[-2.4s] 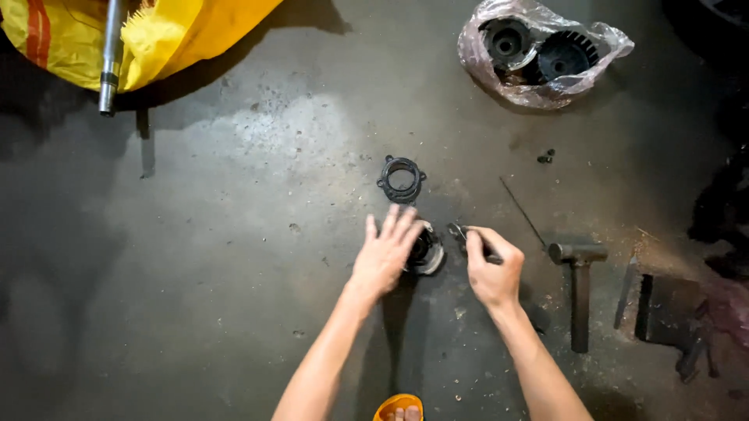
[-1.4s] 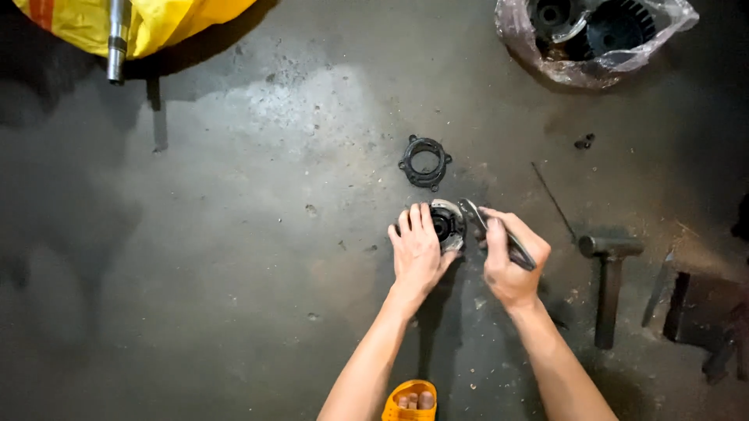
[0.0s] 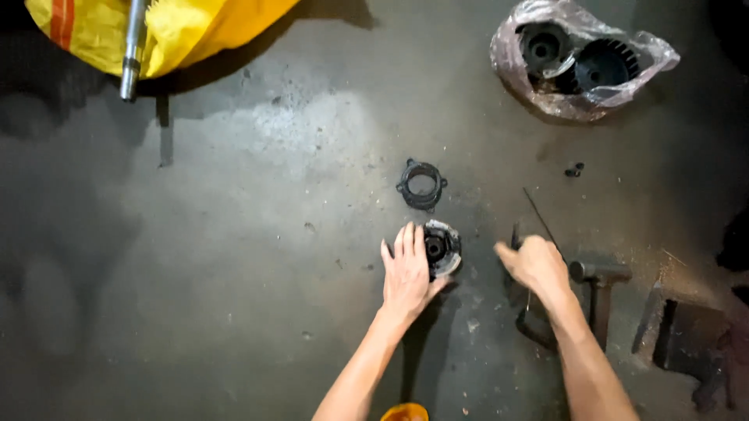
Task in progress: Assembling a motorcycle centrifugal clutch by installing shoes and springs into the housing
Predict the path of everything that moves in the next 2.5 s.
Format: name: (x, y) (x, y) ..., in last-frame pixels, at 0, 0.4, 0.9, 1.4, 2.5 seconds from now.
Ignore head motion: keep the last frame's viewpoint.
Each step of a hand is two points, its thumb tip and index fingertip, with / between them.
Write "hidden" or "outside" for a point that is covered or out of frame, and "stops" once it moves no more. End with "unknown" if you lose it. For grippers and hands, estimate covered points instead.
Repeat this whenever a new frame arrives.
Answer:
black ring plate with bolt lugs: (421, 184) (422, 184) (420, 182) (483, 163) (543, 265)
thin black ring: (421, 194) (421, 194) (421, 194) (421, 194) (489, 201)
left hand: (443, 283)/(418, 230) (441, 282)/(415, 237) (443, 278)/(415, 237) (444, 249)/(438, 228) (479, 196)/(477, 190)
right hand: (499, 245)/(516, 264) (436, 181)/(453, 174) (431, 177)/(445, 173) (496, 169)/(504, 160) (557, 281)/(553, 274)

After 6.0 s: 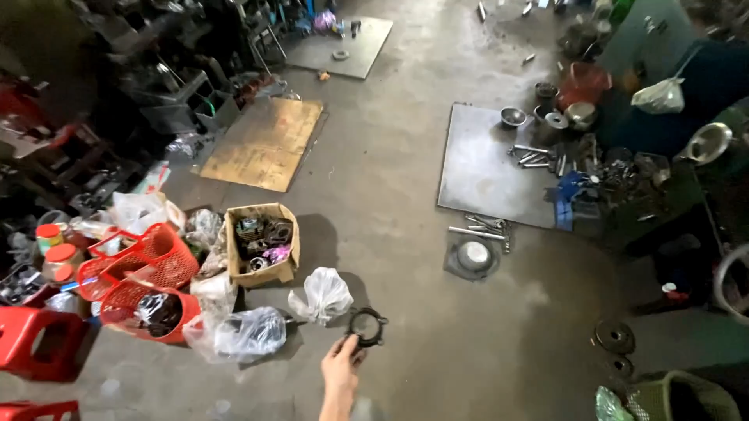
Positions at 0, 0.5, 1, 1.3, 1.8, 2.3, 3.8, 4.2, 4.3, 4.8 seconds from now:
black ring plate with bolt lugs: (366, 326) (334, 214) (406, 56) (410, 21) outside outside hidden outside outside outside
left hand: (351, 340)/(351, 336) (325, 213)/(328, 216) (399, 55)/(399, 58) (402, 22)/(402, 24) outside outside unknown

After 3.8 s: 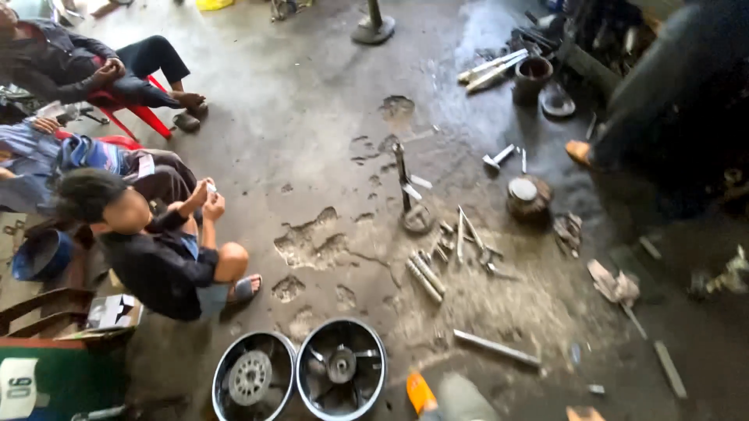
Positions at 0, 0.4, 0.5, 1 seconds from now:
black ring plate with bolt lugs: hidden (304, 204) (312, 165) (266, 59)

